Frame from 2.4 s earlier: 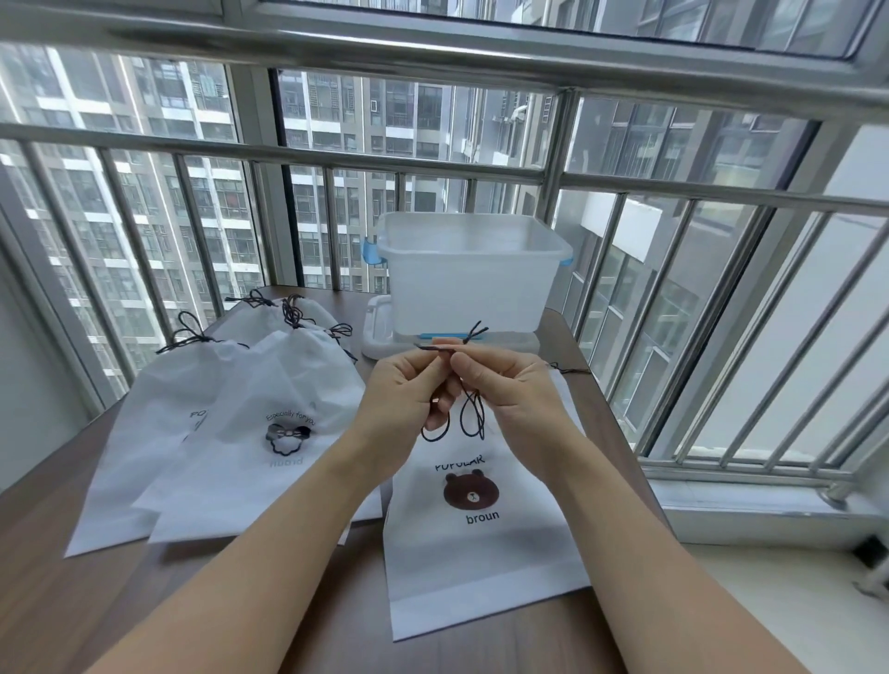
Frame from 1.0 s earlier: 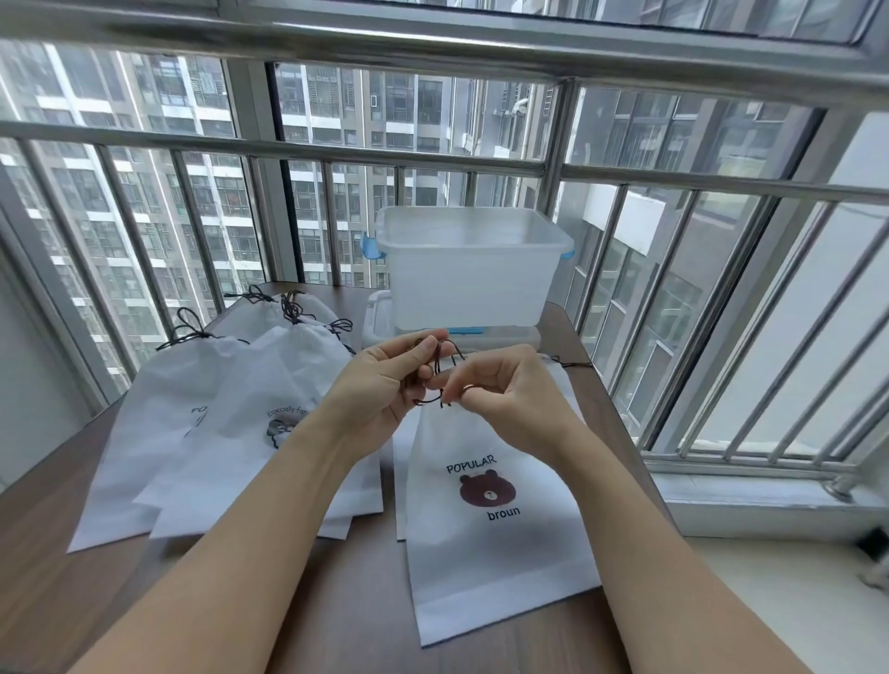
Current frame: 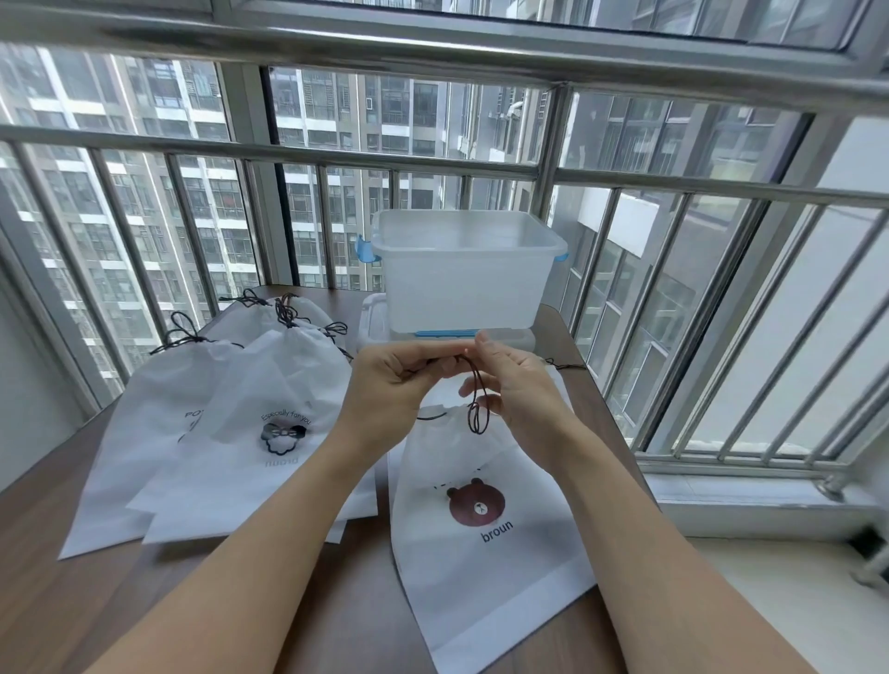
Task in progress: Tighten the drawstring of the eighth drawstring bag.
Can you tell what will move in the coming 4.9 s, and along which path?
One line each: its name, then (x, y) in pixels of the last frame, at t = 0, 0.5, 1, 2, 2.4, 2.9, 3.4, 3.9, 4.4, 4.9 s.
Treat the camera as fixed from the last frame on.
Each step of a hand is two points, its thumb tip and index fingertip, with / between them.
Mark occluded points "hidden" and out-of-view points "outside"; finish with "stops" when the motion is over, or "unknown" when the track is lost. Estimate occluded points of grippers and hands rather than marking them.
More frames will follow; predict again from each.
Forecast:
white drawstring bag with brown bear print: (479, 513) (479, 515) (451, 469) (470, 492) (460, 496) (465, 496) (472, 519) (473, 533) (469, 536) (464, 537)
left hand: (453, 360)/(467, 338) (426, 347)/(430, 322) (291, 324)/(315, 302) (452, 370)/(442, 390) (447, 364)/(410, 395) (462, 353)/(469, 394) (439, 344)/(449, 374) (457, 373)/(463, 401) (469, 373)/(481, 387) (458, 375)/(474, 393)
right hand: (477, 330)/(445, 351) (507, 332)/(509, 322) (574, 362)/(569, 338) (479, 359)/(503, 397) (484, 363)/(503, 395) (476, 377)/(509, 393) (474, 380)/(515, 395) (460, 385)/(450, 372) (478, 366)/(476, 381) (462, 371)/(461, 387)

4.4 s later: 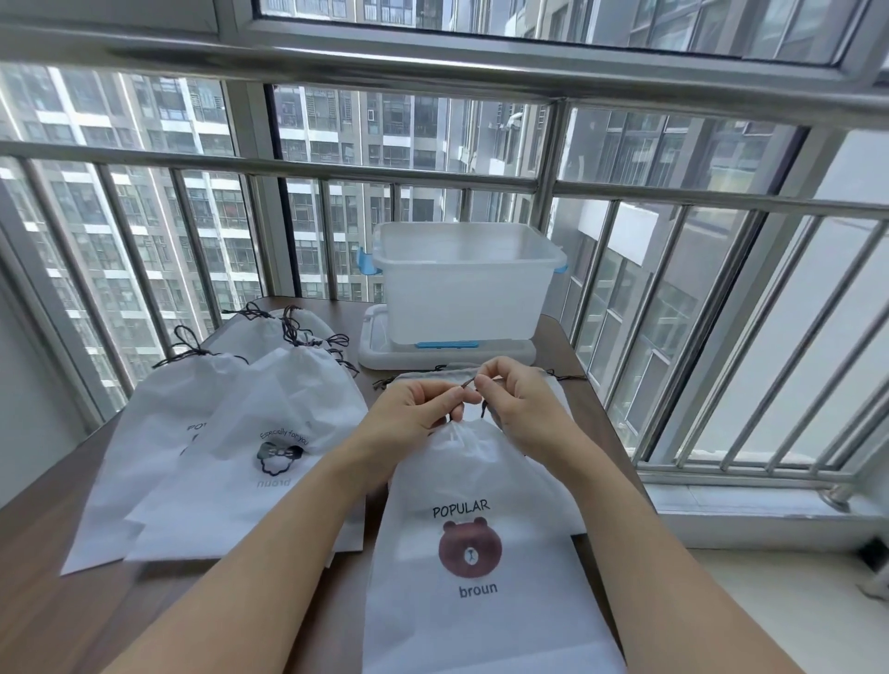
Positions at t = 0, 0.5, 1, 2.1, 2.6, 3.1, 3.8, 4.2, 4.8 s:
left hand: (470, 386)/(482, 400) (459, 387)/(475, 406) (468, 388)/(484, 398) (467, 393)/(481, 404) (463, 393)/(460, 381) (478, 409)/(482, 399) (438, 367)/(463, 396) (434, 360)/(460, 396) (466, 392)/(467, 405)
right hand: (478, 379)/(477, 393) (463, 384)/(462, 400) (489, 378)/(494, 385) (486, 367)/(491, 378) (484, 366)/(487, 372) (480, 381)/(465, 377) (458, 394)/(456, 402) (455, 392)/(461, 406) (456, 389)/(459, 408)

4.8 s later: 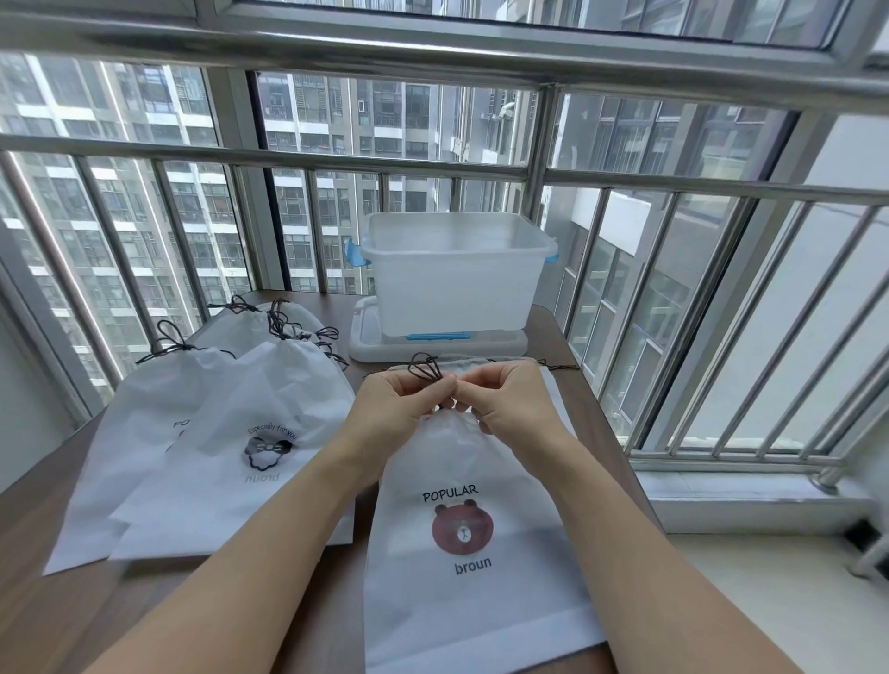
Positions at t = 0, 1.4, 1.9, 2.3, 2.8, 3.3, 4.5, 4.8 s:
white drawstring bag with brown bear print: (464, 532) (458, 514) (472, 520) (466, 525) (461, 525) (437, 521) stops
left hand: (456, 382)/(457, 395) (440, 376)/(443, 370) (439, 380)/(443, 379) (440, 379)/(447, 379) (439, 375)/(442, 382) (436, 374)/(439, 368) (444, 387)/(450, 370) (442, 379)/(443, 353)
right hand: (446, 380)/(450, 399) (438, 394)/(447, 383) (426, 385)/(443, 374) (441, 378)/(439, 377) (451, 395)/(439, 377) (450, 393)/(446, 380) (439, 399)/(433, 403) (455, 381)/(446, 384)

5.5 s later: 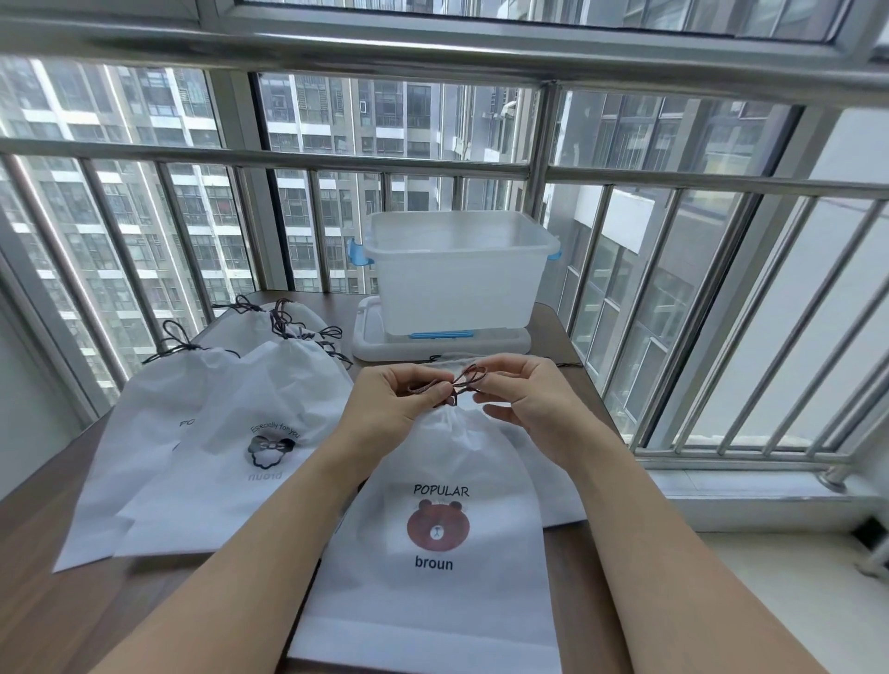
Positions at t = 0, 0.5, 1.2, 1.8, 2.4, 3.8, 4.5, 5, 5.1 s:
white drawstring bag with brown bear print: (438, 529) (439, 532) (441, 524) (451, 529) (453, 528) (456, 531) (468, 541) (456, 533) (456, 532)
right hand: (468, 380)/(464, 373) (461, 377)/(460, 376) (458, 391)/(442, 382) (449, 394)/(452, 395) (458, 396)/(446, 392) (482, 351)/(477, 379) (457, 403)/(453, 405) (460, 382)/(462, 396) (457, 380)/(462, 394)

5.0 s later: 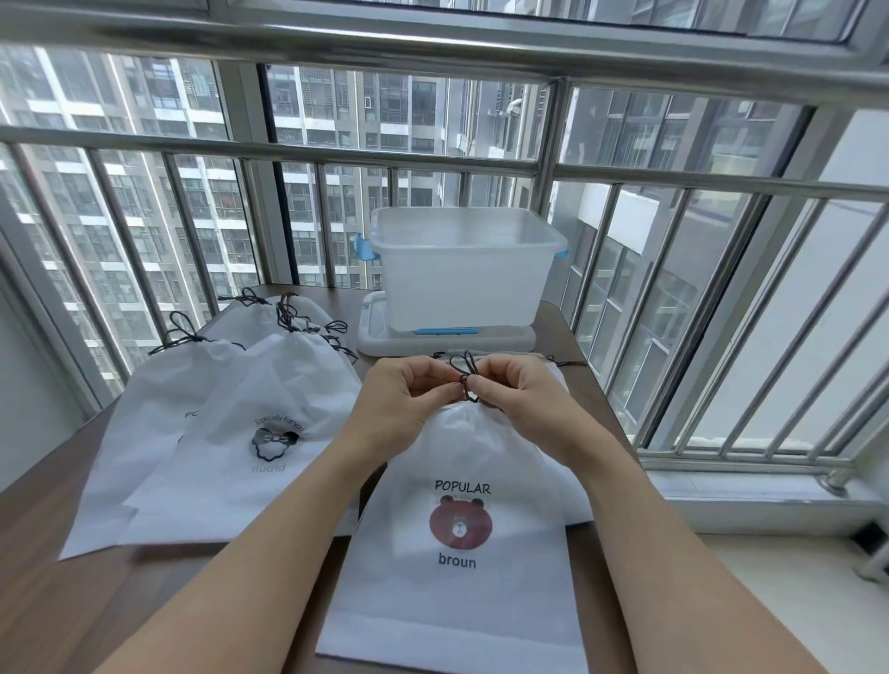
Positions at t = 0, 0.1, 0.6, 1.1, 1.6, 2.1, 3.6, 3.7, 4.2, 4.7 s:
white drawstring bag with brown bear print: (460, 528) (459, 527) (445, 524) (466, 511) (454, 516) (458, 520) (471, 522) (477, 525) (464, 535) (477, 518)
left hand: (459, 392)/(462, 382) (462, 391)/(466, 381) (473, 393)/(478, 388) (472, 399)/(470, 399) (457, 374)/(461, 372) (453, 378)/(454, 358) (466, 389)/(457, 370) (465, 395)/(453, 367) (468, 409)/(483, 390) (456, 383)/(461, 379)
right hand: (466, 378)/(469, 392) (463, 376)/(468, 390) (466, 381)/(477, 392) (467, 381)/(477, 395) (469, 377)/(481, 393) (467, 382)/(480, 399) (469, 379)/(468, 393) (471, 381)/(468, 396) (481, 407)/(469, 403) (500, 386)/(473, 375)

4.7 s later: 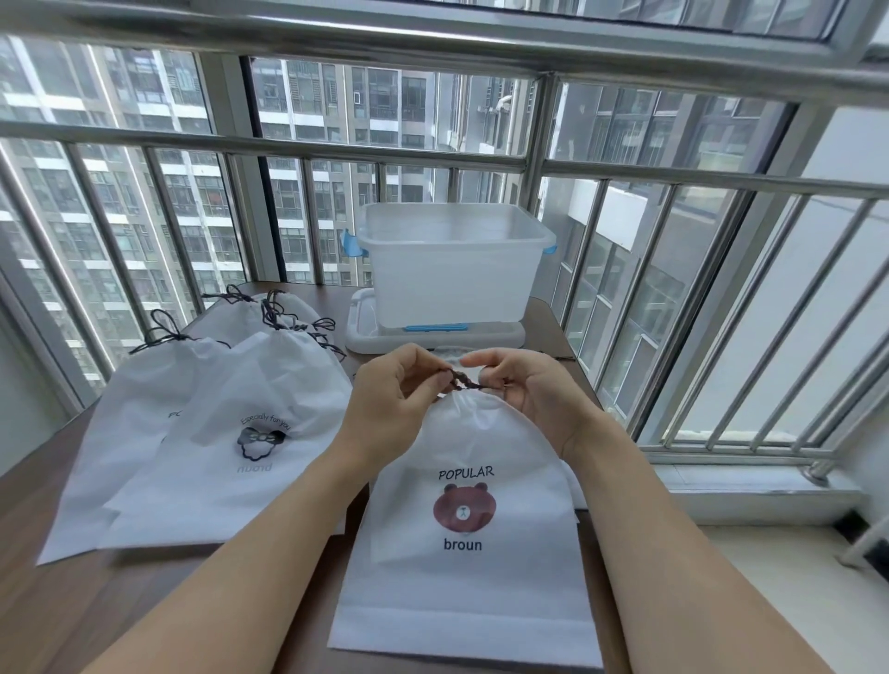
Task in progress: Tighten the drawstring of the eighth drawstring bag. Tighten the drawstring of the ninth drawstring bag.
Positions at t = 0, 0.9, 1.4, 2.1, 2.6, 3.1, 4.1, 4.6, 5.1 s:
white drawstring bag with brown bear print: (464, 514) (462, 498) (457, 492) (253, 449) stops
white drawstring bag with bear in glasses: (575, 489) (575, 489) (575, 489) (453, 455) (469, 431) (470, 438) (454, 465) (455, 473) (445, 474)
left hand: (445, 379)/(449, 376) (421, 367)/(425, 371) (430, 355)/(420, 350) (279, 346)/(284, 313) (310, 345)/(341, 304) (428, 362)/(439, 350) (367, 312)/(393, 316) (360, 312)/(385, 309) (359, 297)/(382, 302)
right hand: (489, 382)/(462, 371) (474, 373)/(477, 382) (482, 358)/(483, 372) (436, 419)/(472, 390) (471, 377)/(482, 382) (486, 350)/(496, 358) (532, 326)/(508, 327) (546, 328)/(550, 335) (570, 335)/(568, 346)

